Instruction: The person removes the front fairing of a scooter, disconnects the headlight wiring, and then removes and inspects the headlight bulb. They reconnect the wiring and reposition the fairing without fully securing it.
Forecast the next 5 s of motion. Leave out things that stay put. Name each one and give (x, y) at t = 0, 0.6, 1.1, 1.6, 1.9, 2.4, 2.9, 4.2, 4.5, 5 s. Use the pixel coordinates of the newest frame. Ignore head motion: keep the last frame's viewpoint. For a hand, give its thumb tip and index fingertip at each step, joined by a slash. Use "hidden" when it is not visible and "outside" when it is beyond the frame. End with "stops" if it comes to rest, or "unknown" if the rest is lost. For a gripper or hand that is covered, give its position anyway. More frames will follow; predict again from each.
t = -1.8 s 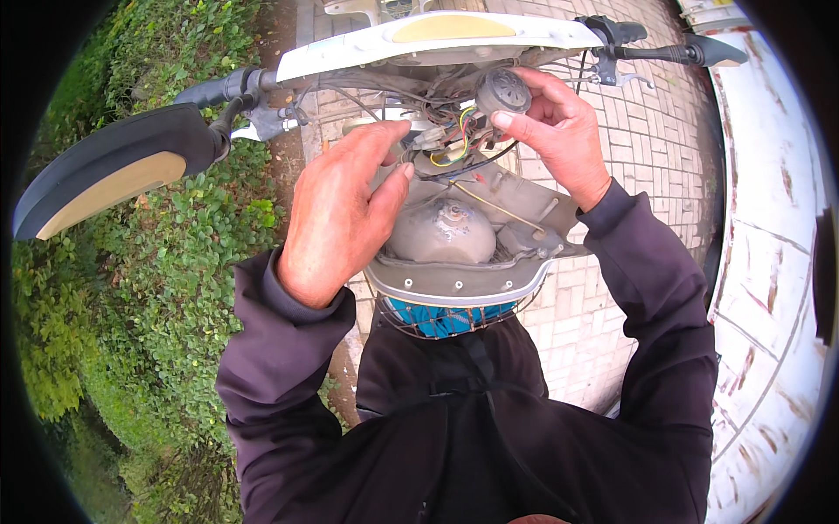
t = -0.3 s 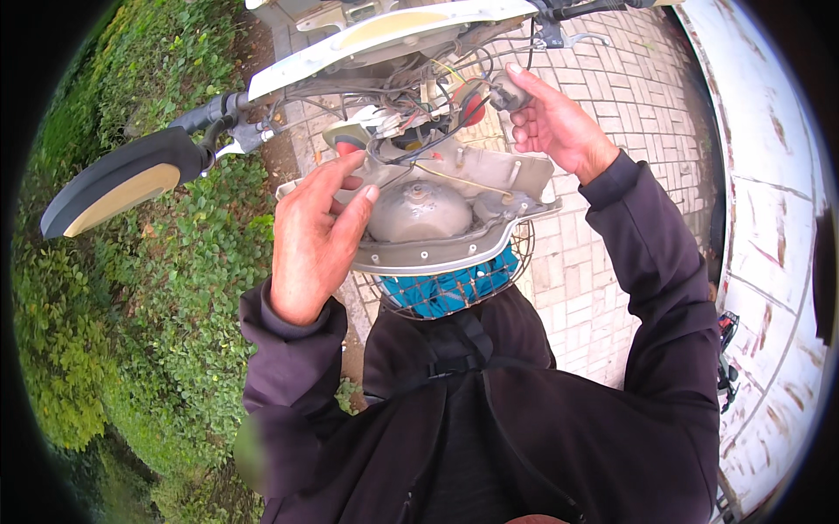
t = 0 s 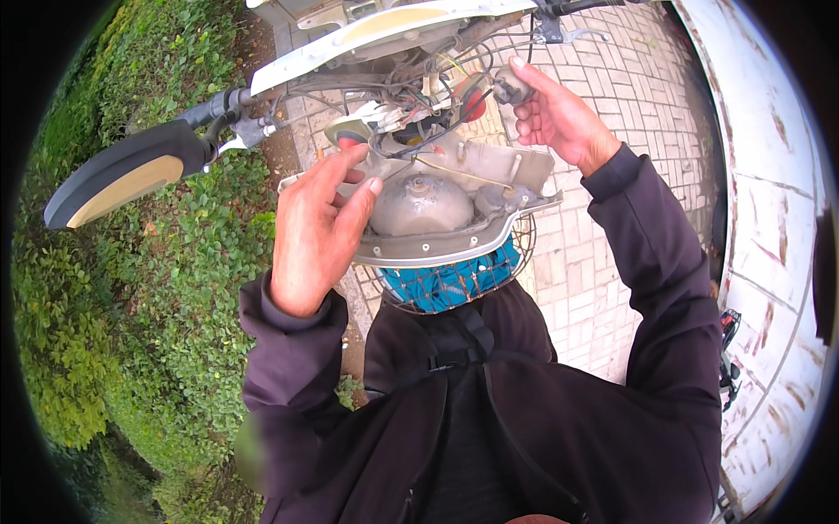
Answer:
round black buzzer with wires: (511, 85) (501, 82) (473, 142) (436, 151) (401, 169) (359, 158) (365, 160) (365, 129) (343, 151) (341, 156)
left hand: (372, 189)/(365, 151) (416, 154)/(401, 96) (438, 186)/(427, 141) (422, 166)/(427, 144) (408, 181)/(402, 156) (351, 170)/(350, 141) (351, 166)/(359, 138) (366, 129)/(358, 119) (351, 146)/(342, 139) (337, 159)/(319, 159)
right hand: (516, 62)/(513, 98) (487, 105)/(506, 82) (479, 168)/(478, 116) (471, 184)/(458, 134) (469, 204)/(451, 165) (583, 200)/(578, 184) (583, 205)/(580, 190) (597, 222)/(595, 215) (598, 200)/(595, 195) (624, 141)/(621, 138)

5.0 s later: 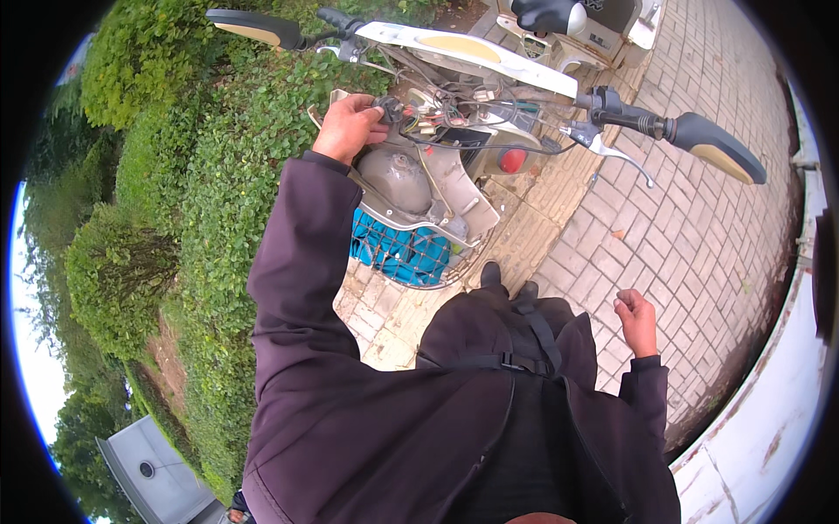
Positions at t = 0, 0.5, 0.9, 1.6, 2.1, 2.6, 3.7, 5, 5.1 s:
left hand: (381, 109)/(379, 102) (337, 137)/(322, 133) (458, 251)/(492, 263) (584, 288)/(601, 304) (611, 296)/(623, 285) (627, 260)/(632, 285) (376, 144)/(364, 175) (388, 179)/(377, 184) (386, 177)/(378, 180)
right hand: (618, 303)/(619, 299) (687, 231)/(686, 228) (685, 130)/(683, 133) (596, 78)/(587, 77) (560, 76)/(559, 79) (540, 63)/(540, 65) (515, 44)/(515, 49) (477, 66)/(480, 74) (497, 72)/(500, 79)

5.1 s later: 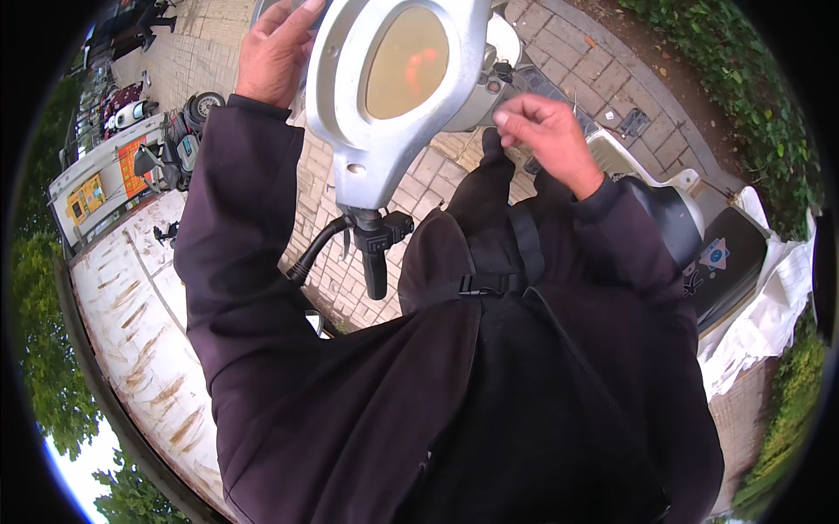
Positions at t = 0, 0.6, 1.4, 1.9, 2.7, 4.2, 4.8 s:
round black buzzer with wires: hidden hidden (316, 24) (324, 24) (340, 20) (342, 9) (343, 10)
left hand: (300, 15)/(300, 9) outside (327, 40)/(319, 4) (324, 21)/(325, 13) (341, 10)/(346, 15) outside/(357, 5) outside/(356, 6)
right hand: (497, 112)/(494, 115) (419, 220)/(405, 203) (421, 215)/(408, 201) (423, 218)/(409, 202) (428, 219)/(415, 203) (431, 229)/(416, 211) (432, 232)/(416, 212)

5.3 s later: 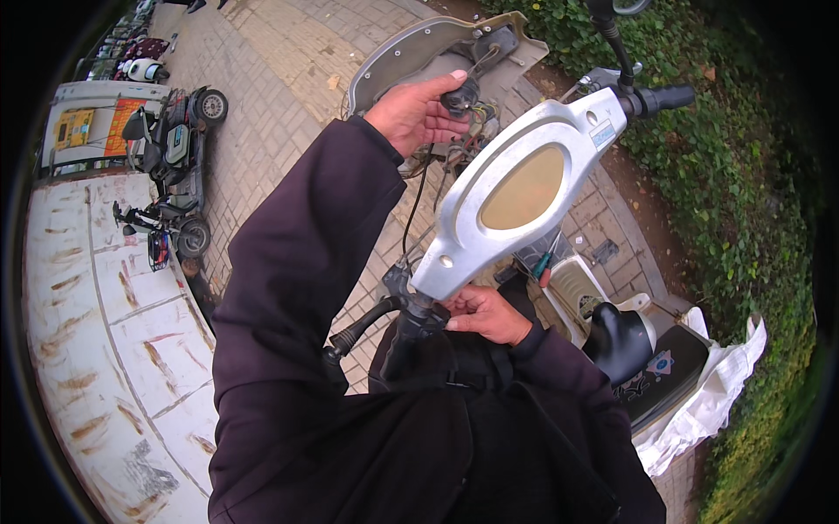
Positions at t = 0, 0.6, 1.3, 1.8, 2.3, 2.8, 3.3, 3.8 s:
round black buzzer with wires: (459, 96) (468, 93) (480, 92) (476, 95) (478, 98) (477, 106) (487, 93) (507, 80)
left hand: (460, 75)/(466, 97) (475, 71)/(474, 99) (483, 61)/(492, 100) (478, 65)/(486, 104) (477, 78)/(487, 94) (480, 137)/(468, 78) (498, 122)/(473, 80) (485, 100)/(485, 67)
right hand: (448, 325)/(437, 306) (573, 224)/(574, 215) (498, 93)/(507, 89) (600, 84)/(599, 86) (701, 195)/(721, 192) (659, 189)/(662, 174) (550, 107)/(549, 68) (517, 65)/(511, 60)

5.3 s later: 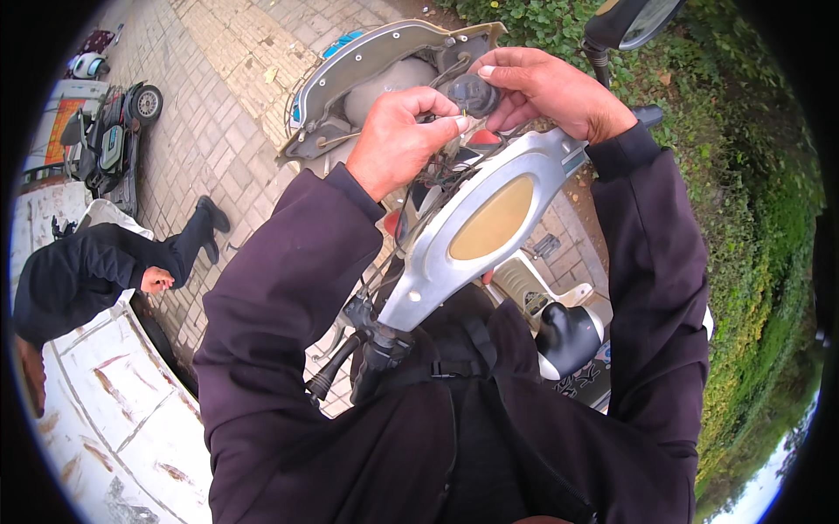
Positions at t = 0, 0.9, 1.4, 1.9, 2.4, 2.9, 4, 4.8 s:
round black buzzer with wires: (473, 96) (474, 100) (476, 102) (478, 104) (479, 101) (478, 104) (486, 79) (478, 91)
left hand: (462, 126)/(460, 126) (449, 112)/(456, 101) (453, 114)/(455, 105) (454, 110)/(456, 99) (460, 111)/(457, 98) (447, 93)/(456, 96) (432, 131)/(448, 123) (457, 113)/(459, 107)
right hand: (480, 73)/(473, 71) (487, 112)/(466, 94) (497, 126)/(460, 92) (493, 122)/(459, 90) (499, 127)/(458, 88) (499, 128)/(457, 89) (493, 95)/(480, 75) (476, 80)/(483, 104)

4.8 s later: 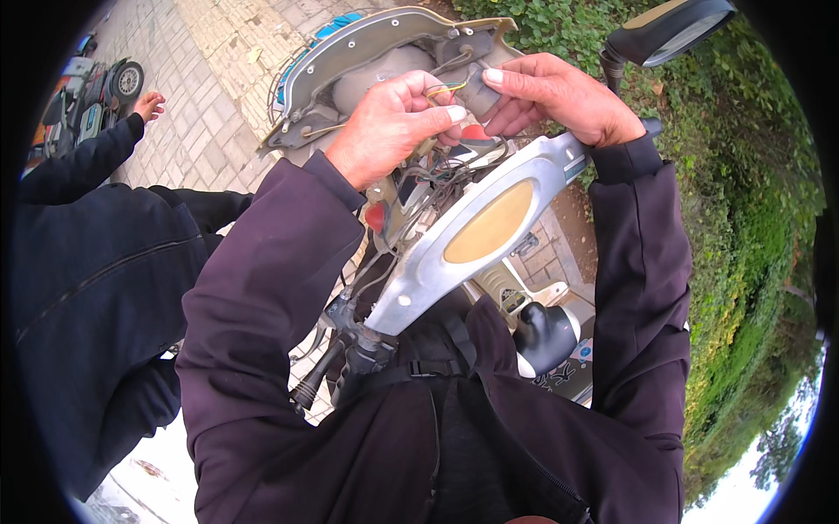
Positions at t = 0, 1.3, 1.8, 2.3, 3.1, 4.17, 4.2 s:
round black buzzer with wires: (482, 89) (467, 97) (468, 102) (467, 100) (459, 97) (446, 124) (446, 124)
left hand: (459, 111)/(459, 104) (466, 130)/(462, 93) (469, 128)/(461, 100) (466, 126)/(457, 96) (458, 129)/(458, 96) (450, 155)/(448, 98) (450, 154)/(448, 98)
right hand: (485, 78)/(484, 103) (461, 107)/(472, 112) (458, 100)/(472, 112) (476, 126)/(462, 109) (459, 121)/(469, 85) (495, 136)/(478, 108) (493, 134)/(476, 107)

